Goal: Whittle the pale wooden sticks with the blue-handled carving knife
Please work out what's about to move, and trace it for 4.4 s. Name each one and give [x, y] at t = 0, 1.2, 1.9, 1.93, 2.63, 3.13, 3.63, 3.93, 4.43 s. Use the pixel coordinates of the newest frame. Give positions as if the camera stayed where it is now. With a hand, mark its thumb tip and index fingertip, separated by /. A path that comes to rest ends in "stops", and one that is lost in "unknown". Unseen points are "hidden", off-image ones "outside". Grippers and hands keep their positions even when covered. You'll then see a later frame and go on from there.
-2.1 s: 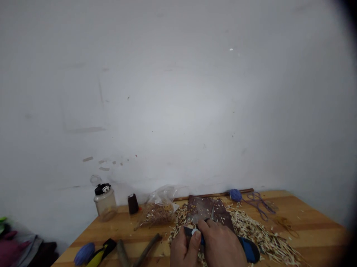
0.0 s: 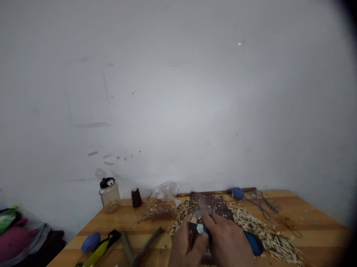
blue-handled carving knife: [212, 234] [219, 237] [213, 235] [213, 236] [221, 222] [212, 230] [229, 223] [229, 221] [214, 231]
pale forked wooden stick: [193, 221] [195, 227] [194, 223] [194, 223] [191, 235] [194, 242] [192, 243] [194, 229] [175, 236]
left hand: [205, 232]/[202, 224] [198, 223]/[200, 228] [205, 230]/[204, 226] [204, 230]/[204, 227] [190, 218]/[196, 228] [180, 214]/[206, 227] [165, 208]/[161, 205] [175, 225]/[169, 207] [199, 224]/[204, 224]
right hand: [216, 231]/[203, 226] [211, 228]/[201, 226] [212, 231]/[200, 226] [213, 231]/[201, 225] [212, 218]/[207, 217] [196, 231]/[192, 234] [213, 206]/[214, 212] [217, 198]/[219, 207] [202, 211]/[202, 217]

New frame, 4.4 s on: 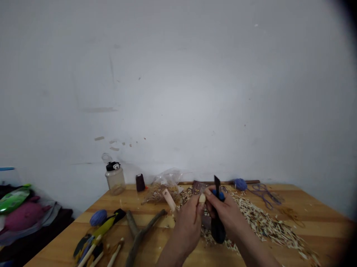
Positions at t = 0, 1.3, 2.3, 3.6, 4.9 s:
blue-handled carving knife: [218, 210] [215, 203] [213, 210] stops
pale forked wooden stick: [178, 212] [172, 223] [166, 225] stops
left hand: [203, 203]/[208, 204] [202, 202]/[206, 202] [196, 198]/[197, 191] [199, 202]/[193, 192] [206, 205]/[198, 196]
right hand: [206, 191]/[206, 197] [203, 200]/[199, 201] [211, 208]/[205, 199] [216, 204]/[206, 196] [211, 207]/[202, 201]

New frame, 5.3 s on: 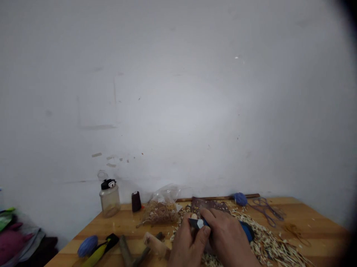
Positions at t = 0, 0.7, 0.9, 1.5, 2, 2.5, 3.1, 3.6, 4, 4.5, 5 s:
blue-handled carving knife: [213, 227] [214, 230] [216, 229] [212, 229] [211, 231] [211, 233] [218, 222] [210, 230] [225, 213] [222, 218] [213, 227]
pale forked wooden stick: [163, 250] [165, 252] [164, 248] [167, 240] [166, 238] [164, 245] [166, 236] [167, 235] [187, 225] [197, 234] [193, 229]
left hand: [205, 225]/[199, 217] [199, 221]/[196, 221] [197, 219]/[197, 223] [206, 232]/[201, 227] [206, 229]/[200, 232] [201, 227]/[198, 225] [203, 232]/[194, 240] [211, 231]/[204, 224] [161, 202]/[163, 203] [200, 231]/[203, 232] [208, 245]/[205, 216]
right hand: [211, 225]/[201, 220] [210, 224]/[201, 219] [217, 223]/[207, 218] [209, 232]/[201, 222] [208, 229]/[198, 223] [209, 228]/[198, 221] [211, 220]/[203, 212] [197, 229]/[192, 224] [214, 211]/[209, 206] [215, 218]/[206, 210] [216, 225]/[202, 215]

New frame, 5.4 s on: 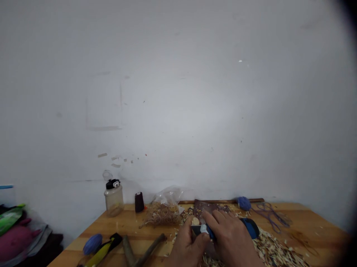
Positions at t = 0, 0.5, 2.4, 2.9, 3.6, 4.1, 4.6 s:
blue-handled carving knife: [215, 231] [215, 230] [214, 235] [213, 235] [227, 216] [223, 224] [216, 226]
pale forked wooden stick: [195, 224] [195, 223] [195, 231] [195, 233] [194, 235] [195, 233] [191, 224]
left hand: [208, 232]/[205, 222] [210, 234]/[206, 225] [210, 240]/[207, 241] [209, 239]/[209, 239] [205, 237]/[202, 243] [195, 221]/[202, 224] [193, 214]/[200, 226]
right hand: [214, 226]/[203, 216] [216, 228]/[204, 214] [210, 232]/[199, 223] [211, 232]/[199, 221] [217, 211]/[212, 205] [212, 222]/[207, 218] [205, 223]/[201, 221]

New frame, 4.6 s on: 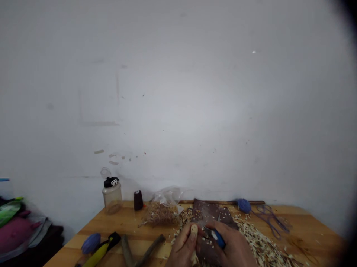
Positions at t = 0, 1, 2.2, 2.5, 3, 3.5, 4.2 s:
blue-handled carving knife: [219, 239] [222, 247] [217, 251] [217, 250] [231, 227] [216, 249] [217, 255]
pale forked wooden stick: [194, 238] hidden [197, 241] [198, 241] [195, 246] [192, 245] [197, 248]
right hand: [208, 236]/[203, 232] [220, 247]/[207, 233] [221, 247]/[206, 231] [221, 246]/[205, 231] [233, 230]/[221, 215] [219, 248]/[204, 237] [215, 251]/[202, 236]

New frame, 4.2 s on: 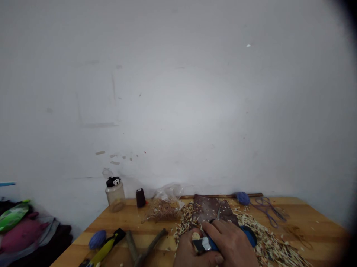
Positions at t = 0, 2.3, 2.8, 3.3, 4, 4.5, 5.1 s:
blue-handled carving knife: [215, 243] [218, 238] [236, 223] [219, 238] stops
pale forked wooden stick: [196, 238] [204, 233] [203, 229] [202, 230] [200, 230] stops
right hand: [213, 240]/[201, 227] [205, 233]/[202, 230] [217, 217]/[216, 224] [218, 238]/[208, 230] [224, 242]/[207, 224] [223, 240]/[206, 224] [221, 238]/[206, 224]

